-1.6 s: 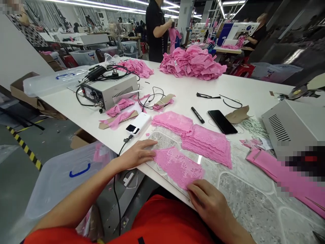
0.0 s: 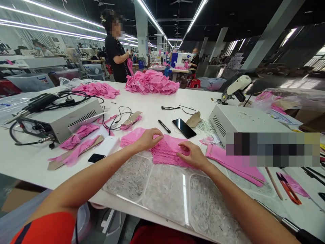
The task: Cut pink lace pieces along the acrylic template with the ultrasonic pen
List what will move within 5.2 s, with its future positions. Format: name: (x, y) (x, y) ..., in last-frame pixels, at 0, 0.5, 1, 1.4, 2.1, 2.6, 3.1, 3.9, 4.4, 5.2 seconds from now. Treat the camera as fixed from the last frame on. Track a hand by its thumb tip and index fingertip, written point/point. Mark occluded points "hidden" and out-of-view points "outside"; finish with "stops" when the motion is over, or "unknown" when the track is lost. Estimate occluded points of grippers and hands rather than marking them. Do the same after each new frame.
pink lace piece: (171, 145) (169, 146) (161, 166) (171, 179) (228, 198) (219, 198) (234, 204) stops
pink lace piece: hidden hidden hidden hidden hidden (179, 146) (174, 146) (176, 170) (167, 183) (168, 186)
left hand: (162, 137)/(163, 139) (162, 138)/(161, 135) (142, 166)/(144, 170) (174, 158)/(179, 162) (202, 203)/(204, 203) (168, 147)/(168, 143) (169, 145)/(169, 141) (161, 170)/(159, 174) (149, 178)/(148, 181) (149, 180)/(153, 176)
right hand: (177, 152)/(178, 146) (181, 147)/(179, 148) (177, 179)/(170, 180) (175, 182)/(178, 174) (256, 217)/(265, 235) (225, 187)/(223, 190) (180, 153)/(180, 150) (188, 180)/(183, 182) (189, 193)/(184, 197) (190, 210)/(184, 213)

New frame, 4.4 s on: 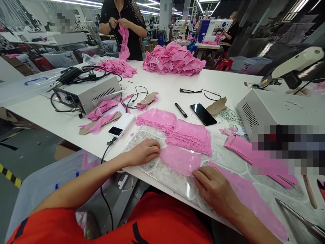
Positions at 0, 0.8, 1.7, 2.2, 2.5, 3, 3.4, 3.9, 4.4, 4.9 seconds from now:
pink lace piece: (180, 160) (177, 164) (189, 155) stops
plain pink mesh piece: hidden hidden hidden (239, 147) (239, 147) (240, 147) (229, 171) (220, 182) (210, 172) (208, 169)
left hand: (160, 154)/(159, 156) (160, 155)/(164, 153) (215, 146)/(213, 148) (238, 145)/(238, 139) (239, 144)/(238, 139) (245, 134)/(242, 137) (232, 166)/(227, 170) (219, 181)/(214, 187) (262, 218)/(257, 208) (268, 211)/(262, 215)
right hand: (199, 174)/(193, 176) (198, 188)/(191, 188) (270, 161)/(264, 155) (262, 160)/(258, 157) (263, 161)/(258, 158) (270, 158)/(265, 155) (270, 190)/(259, 187) (279, 218)/(269, 210) (286, 224)/(282, 214) (290, 226)/(288, 215)

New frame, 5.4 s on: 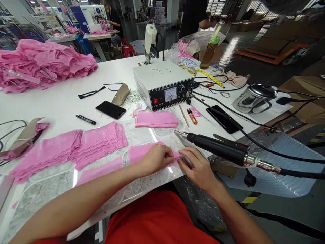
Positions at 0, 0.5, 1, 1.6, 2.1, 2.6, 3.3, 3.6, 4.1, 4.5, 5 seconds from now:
plain pink mesh piece: (146, 154) (145, 153) (146, 153) (146, 153) (151, 157) (175, 152) (175, 152) (175, 152) (165, 155) (160, 158) (156, 159)
plain pink mesh piece: hidden hidden hidden hidden (162, 159) (119, 161) (70, 200) (71, 199) (91, 188) (94, 177) (94, 177)
left hand: (170, 159)/(170, 163) (173, 161)/(171, 163) (172, 160)/(174, 162) (171, 158)/(173, 162) (168, 153)/(167, 155) (116, 149)/(112, 155) (56, 219)/(62, 217) (60, 219)/(61, 212) (74, 207)/(88, 191) (130, 172)/(141, 164) (140, 172)/(149, 166)
right hand: (181, 158)/(178, 153) (178, 158)/(177, 159) (178, 157)/(176, 159) (179, 157)/(177, 159) (176, 162)/(175, 161) (140, 165)/(138, 168) (117, 189)/(106, 197) (120, 188)/(110, 195) (146, 179)/(136, 179) (183, 167)/(177, 163) (190, 161)/(187, 156)

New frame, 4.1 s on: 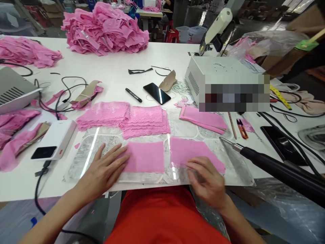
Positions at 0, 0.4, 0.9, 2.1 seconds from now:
plain pink mesh piece: (194, 152) (187, 153) (188, 153) (193, 153)
plain pink mesh piece: (143, 157) (150, 148) stops
black ultrasonic pen: (287, 173) (287, 173) (287, 173) outside
left hand: (121, 165)/(132, 157) (171, 157)/(181, 153) (184, 160)/(192, 159) (203, 168)/(212, 166)
right hand: (191, 170)/(186, 166) (226, 174)/(224, 168) (236, 172)/(235, 165) outside

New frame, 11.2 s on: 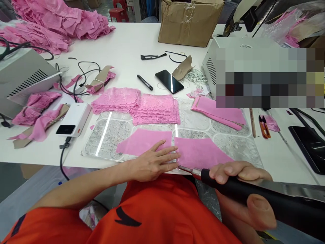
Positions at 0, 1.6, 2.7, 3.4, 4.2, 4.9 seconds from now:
black ultrasonic pen: (269, 200) (236, 182) hidden (170, 156) (126, 150) (121, 150)
right hand: (256, 196)/(247, 180) (226, 180)/(219, 164) unknown

